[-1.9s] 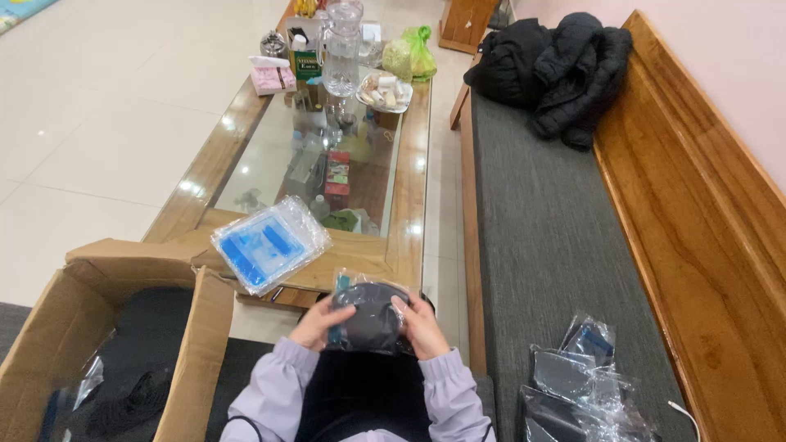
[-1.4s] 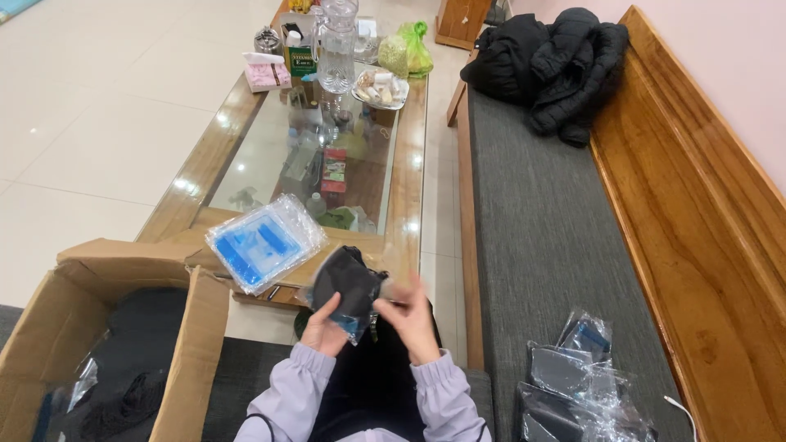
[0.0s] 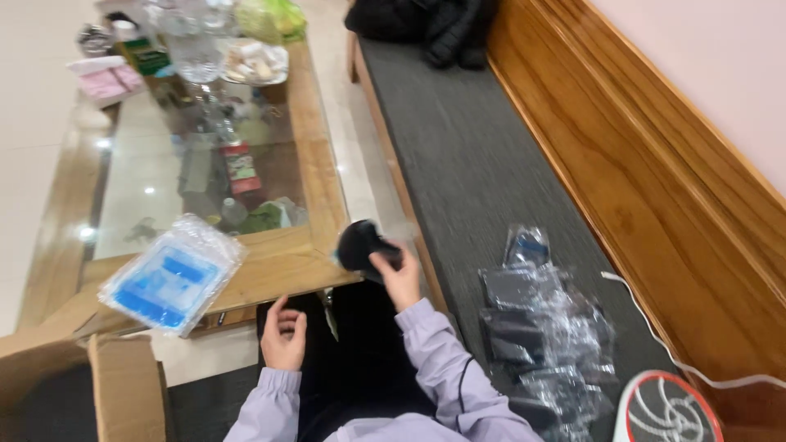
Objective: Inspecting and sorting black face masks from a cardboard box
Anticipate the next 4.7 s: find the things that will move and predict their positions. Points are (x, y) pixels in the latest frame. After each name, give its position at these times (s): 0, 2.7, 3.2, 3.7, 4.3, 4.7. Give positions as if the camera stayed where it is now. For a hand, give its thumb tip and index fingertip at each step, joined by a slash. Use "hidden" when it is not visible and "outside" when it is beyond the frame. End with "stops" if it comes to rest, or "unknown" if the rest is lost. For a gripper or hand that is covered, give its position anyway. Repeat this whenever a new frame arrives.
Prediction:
clear plastic pack of black masks: (364, 249) (503, 295) stops
stack of black face masks: outside outside outside outside (258, 311) (310, 264)
left hand: (301, 315)/(286, 295) outside outside outside (242, 325)/(235, 297) (309, 279)/(304, 249)

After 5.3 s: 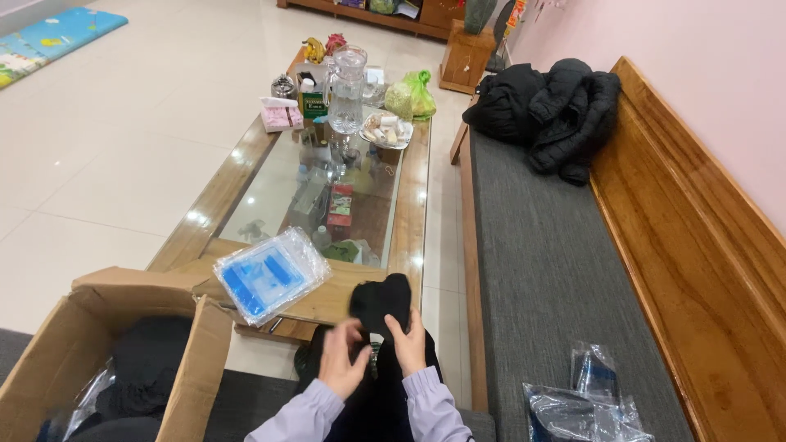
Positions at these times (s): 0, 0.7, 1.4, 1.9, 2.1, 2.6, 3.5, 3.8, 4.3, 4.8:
stack of black face masks: (379, 303) (342, 333) (327, 336) (320, 335) (322, 335) (333, 326) (339, 330) (334, 330) (332, 331) (328, 335)
left hand: (369, 348)/(359, 323) (358, 347)/(359, 340) (348, 347)/(346, 335) (334, 342)/(333, 332) (336, 344)/(334, 335) (348, 340)/(343, 323) (353, 344)/(350, 330) (352, 344)/(348, 330) (352, 344)/(348, 332) (350, 345)/(341, 330)
right hand: (387, 317)/(396, 302) (362, 344)/(384, 315) (352, 346)/(351, 340) (394, 311)/(396, 313) (398, 310)/(408, 309) (384, 325)/(390, 303) (360, 340)/(373, 310) (357, 344)/(369, 313) (359, 342)/(357, 337) (373, 328)/(375, 323)

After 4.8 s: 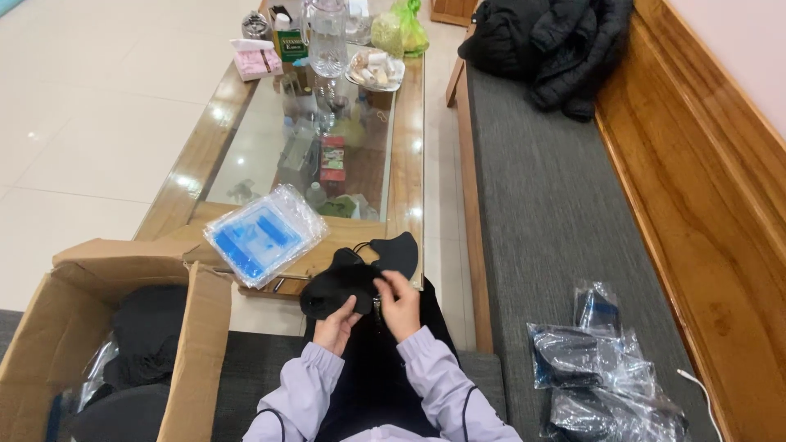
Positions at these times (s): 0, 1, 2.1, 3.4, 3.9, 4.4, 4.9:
black face mask: (354, 281) (396, 250) (398, 254) (398, 254) hidden hidden hidden
black face mask: hidden hidden hidden (356, 277) (396, 252) stops
right hand: (377, 278)/(378, 273) (396, 274)/(403, 259) (366, 294)/(371, 265) (381, 278)/(378, 275) (406, 260)/(412, 259) (401, 266)/(408, 254) (398, 266)/(404, 254)

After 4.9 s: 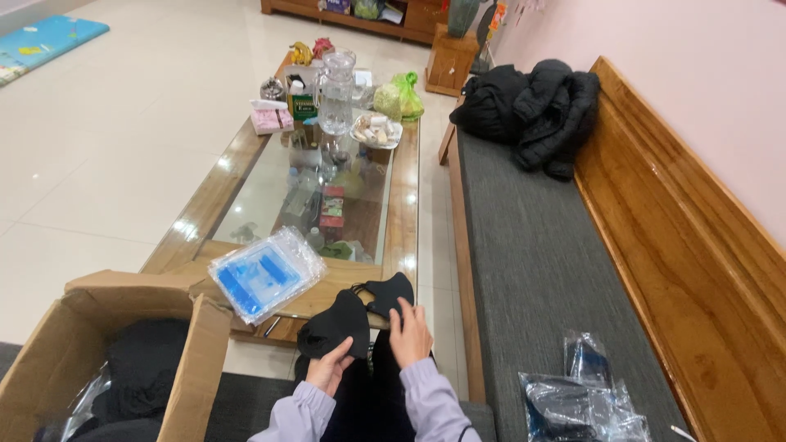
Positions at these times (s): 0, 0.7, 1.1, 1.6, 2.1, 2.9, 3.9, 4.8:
black face mask: hidden hidden hidden (348, 315) (351, 314) (388, 307) stops
right hand: (392, 310)/(398, 299) (358, 339)/(373, 307) (360, 339)/(363, 312) (360, 339)/(357, 332) (370, 332)/(366, 326) (401, 316)/(412, 303) (366, 329)/(371, 311) (356, 341)/(355, 336)

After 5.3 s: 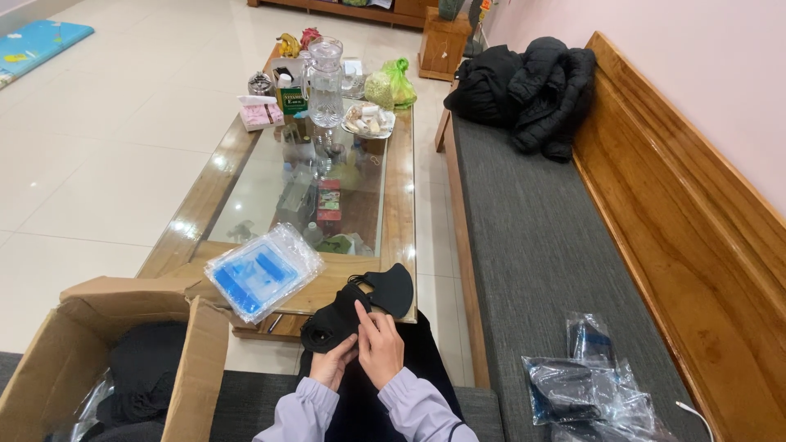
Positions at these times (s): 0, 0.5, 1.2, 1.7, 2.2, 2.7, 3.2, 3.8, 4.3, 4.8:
black face mask: hidden hidden hidden (348, 309) (349, 310) (393, 294) stops
right hand: (363, 326)/(357, 300) (361, 316)/(360, 307) (362, 318)/(352, 302) (354, 331)/(351, 324) (368, 323)/(361, 319) (405, 305)/(410, 302) (406, 302)/(415, 291) (362, 332)/(373, 301) (364, 335)/(375, 302) (365, 333)/(365, 320)

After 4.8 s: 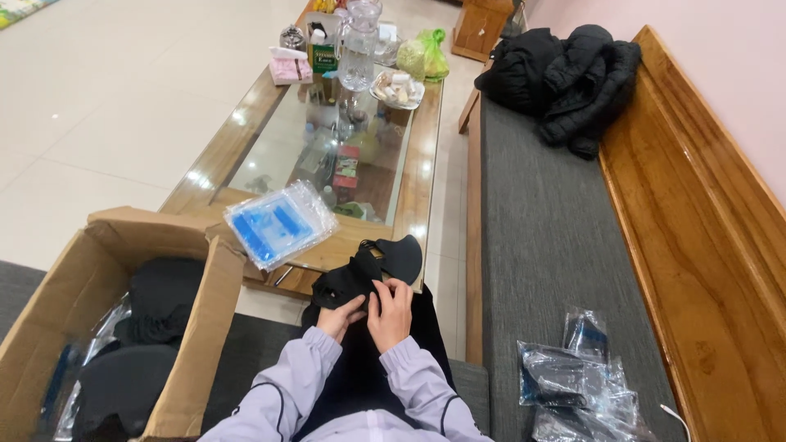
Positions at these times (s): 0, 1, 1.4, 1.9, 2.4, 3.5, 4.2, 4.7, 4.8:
black face mask: hidden (358, 265) (398, 250) (397, 254) (396, 256) (399, 260) (399, 260) hidden hidden
black face mask: hidden hidden hidden hidden hidden (357, 270) (355, 273) (396, 256) (395, 257)
left hand: (370, 294)/(353, 280) (368, 293)/(351, 276) (361, 294)/(347, 280) (362, 296)/(348, 282) (364, 295)/(349, 280) (368, 300)/(349, 282) (366, 303)/(348, 284) (355, 302)/(341, 286) (355, 303)/(341, 287)
right hand: (372, 293)/(373, 281) (377, 281)/(374, 275) (406, 263)/(410, 263) (412, 267)/(414, 264) (411, 267)/(416, 259) (366, 301)/(366, 285) (371, 293)/(369, 287) (404, 268)/(407, 266) (403, 269)/(408, 266)

